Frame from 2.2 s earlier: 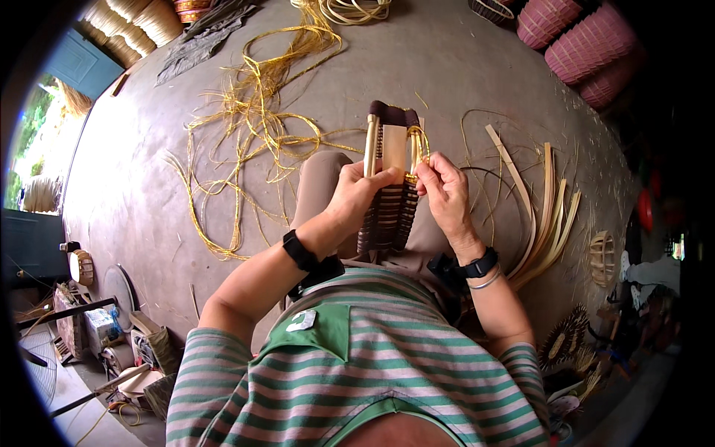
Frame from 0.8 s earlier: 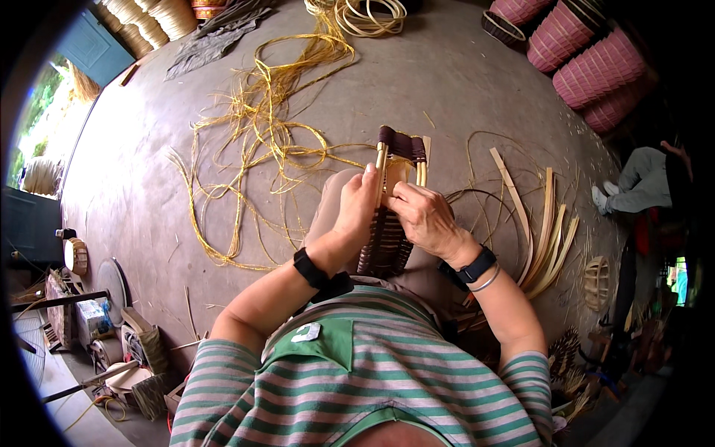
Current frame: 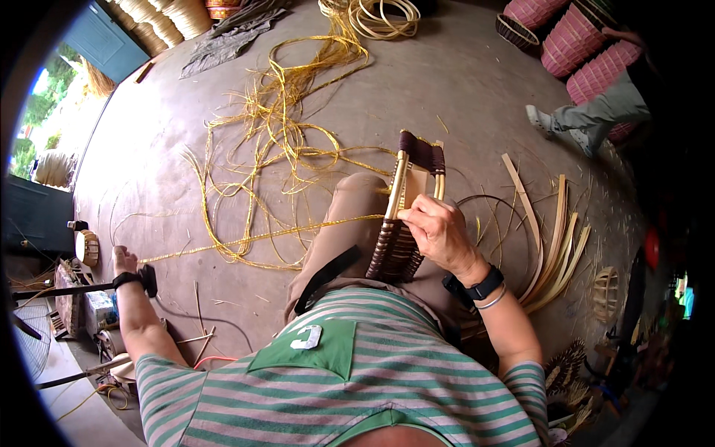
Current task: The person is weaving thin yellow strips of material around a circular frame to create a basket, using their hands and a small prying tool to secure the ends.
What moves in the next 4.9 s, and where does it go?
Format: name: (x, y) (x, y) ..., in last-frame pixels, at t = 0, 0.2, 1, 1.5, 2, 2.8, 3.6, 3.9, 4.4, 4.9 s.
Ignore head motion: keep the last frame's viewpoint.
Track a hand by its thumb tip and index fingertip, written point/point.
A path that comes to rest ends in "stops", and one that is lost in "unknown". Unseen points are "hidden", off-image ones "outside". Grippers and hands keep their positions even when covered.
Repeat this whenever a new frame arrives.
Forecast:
long yellow weaving strand: (263, 236) (312, 234) (346, 219) (344, 218) (345, 199) (338, 191) stops
left hand: (132, 237)/(133, 239) (182, 201)/(174, 197) (163, 194)/(162, 193) (190, 198)/(192, 194) (378, 199)/(397, 205) (371, 191)/(382, 194) (367, 187)/(374, 189) (369, 191)/(376, 189) stops
right hand: (411, 220)/(402, 216) (411, 219)/(402, 214) (407, 217)/(401, 214) (410, 211)/(412, 209) (426, 202)/(427, 203) (434, 203)/(421, 206) (422, 194)/(415, 199) (421, 198)/(413, 199) (408, 185)/(407, 188) (430, 199)/(417, 208)

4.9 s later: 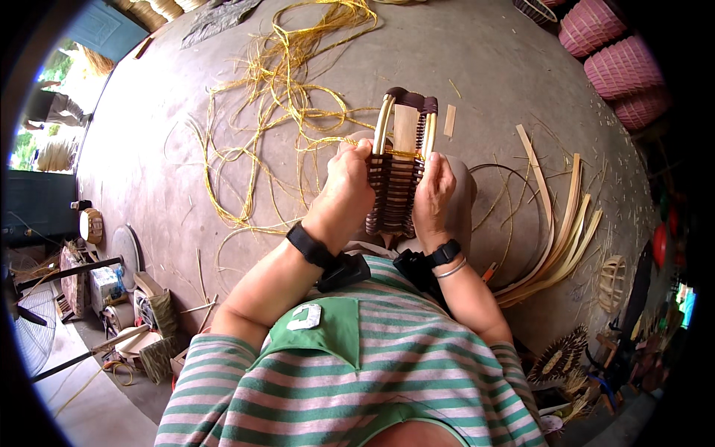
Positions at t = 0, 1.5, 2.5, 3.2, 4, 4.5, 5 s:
brown woven basket frame: (400, 161) (423, 153) (422, 169) (417, 173) (418, 172) (417, 162) (413, 163)
long yellow weaving strand: (333, 140) (388, 98) (423, 66) (402, 56) (396, 58) (485, 101) (459, 161)
left hand: (370, 147)/(376, 143) (397, 161)/(389, 144) (401, 147)/(392, 147) (409, 154)/(401, 144) (407, 152)/(401, 139) (410, 148)/(420, 155) (415, 150)/(420, 158)
right hand: (435, 153)/(420, 164) (395, 134)/(392, 127) (438, 104)/(440, 121) (421, 91)/(422, 89) (421, 90)/(423, 93) (486, 170)/(480, 168) (603, 240)/(606, 226)

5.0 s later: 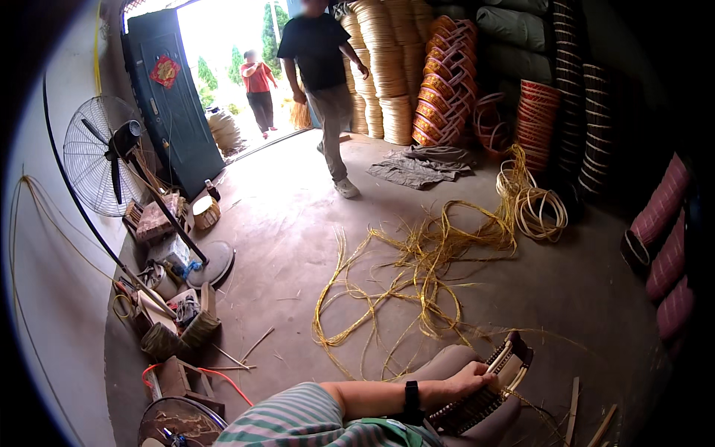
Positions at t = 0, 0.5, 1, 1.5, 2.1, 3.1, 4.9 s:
long yellow weaving strand: (516, 396) (512, 393) (504, 400) (507, 397) (507, 395) (503, 404) (517, 373)
left hand: (495, 376)/(494, 383) (496, 378)/(495, 383) (494, 379)/(494, 388) (497, 375)/(501, 379) (483, 372)/(479, 375) (494, 374)/(497, 381) (504, 370)/(501, 383)

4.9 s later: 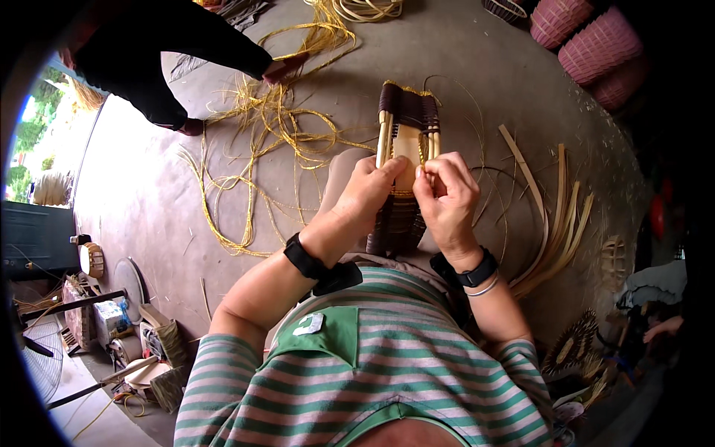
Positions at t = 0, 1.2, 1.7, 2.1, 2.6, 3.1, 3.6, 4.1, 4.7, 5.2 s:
brown woven basket frame: (403, 170) (399, 166) (390, 164) (386, 151) (390, 153) (393, 148) (401, 157) (410, 165) (399, 166) (400, 174)
long yellow weaving strand: (422, 151) (284, 188) (277, 213) (278, 216) (279, 220) (303, 154) (270, 192) (334, 172) (317, 182) (338, 162)
left hand: (403, 155)/(412, 170) (178, 177)/(176, 187) (179, 191)/(176, 191) (350, 174)/(349, 117) (163, 200)/(154, 191) (365, 156)/(369, 151) (175, 176)/(171, 173) (370, 186)/(379, 187) (347, 186)/(366, 181) (372, 168)/(389, 164)
right hand: (422, 171)/(427, 170) (398, 191)/(392, 190) (380, 207)/(375, 203) (379, 208)/(377, 205) (375, 210)/(373, 204) (377, 210)/(377, 205) (383, 208)/(384, 205) (391, 192)/(391, 187) (378, 191)/(382, 186) (428, 157)/(412, 163)

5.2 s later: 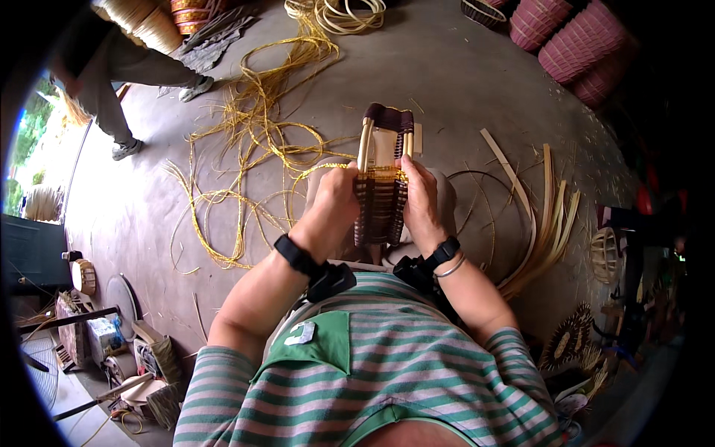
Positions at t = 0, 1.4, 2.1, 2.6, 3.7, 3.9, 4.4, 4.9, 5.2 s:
long yellow weaving strand: (324, 167) (310, 180) (308, 180) (314, 174) (377, 114) (379, 114) (362, 123) (328, 144) (316, 150)
left hand: (357, 171)/(374, 167) (348, 176)/(362, 168) (342, 170)/(358, 166) (369, 170)/(364, 166) (388, 171)/(382, 177) (383, 171)/(379, 170) (378, 164)/(365, 168) (359, 166)/(355, 164) (319, 150)/(330, 151)
right hand: (410, 157)/(395, 164) (397, 143)/(392, 147) (384, 151)/(384, 155) (424, 137)/(420, 145) (427, 150)/(421, 153) (419, 144)/(414, 150) (394, 128)/(395, 130) (364, 138)/(364, 139) (367, 136)/(388, 125)

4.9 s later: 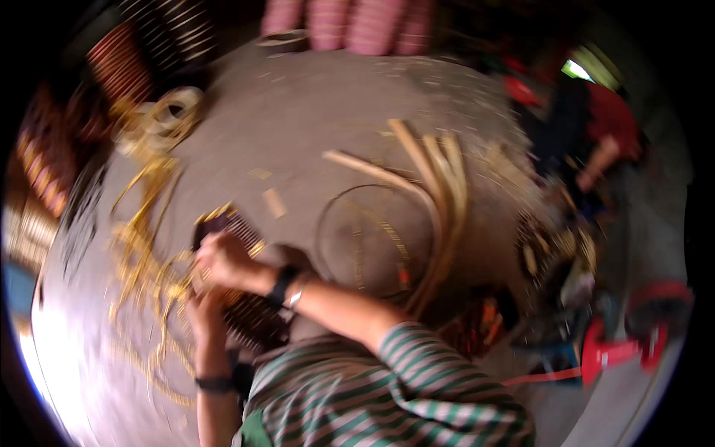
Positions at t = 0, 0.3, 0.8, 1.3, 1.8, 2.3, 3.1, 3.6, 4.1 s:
brown woven basket frame: (240, 279) (242, 275) (243, 272) (251, 267) (240, 272) (232, 261) (244, 275) stops
long yellow weaving strand: (184, 285) (186, 287) (171, 307) (176, 319) (168, 340) (167, 349) (183, 272) (193, 213) (211, 212)
left hand: (218, 284)/(217, 282) (189, 286)/(197, 281) (141, 311)/(144, 313) (225, 293)/(227, 291) (244, 294)/(243, 288) (246, 299)/(242, 286) (234, 296)/(231, 283) (240, 290)/(236, 282) (227, 283)/(239, 288)
right hand: (206, 260)/(207, 261) (208, 256)/(216, 238) (229, 269)/(232, 281) (242, 263)/(245, 280) (229, 274)/(243, 284) (198, 322)/(202, 316) (198, 284)/(208, 288) (251, 244)/(248, 259) (253, 244)/(247, 258)

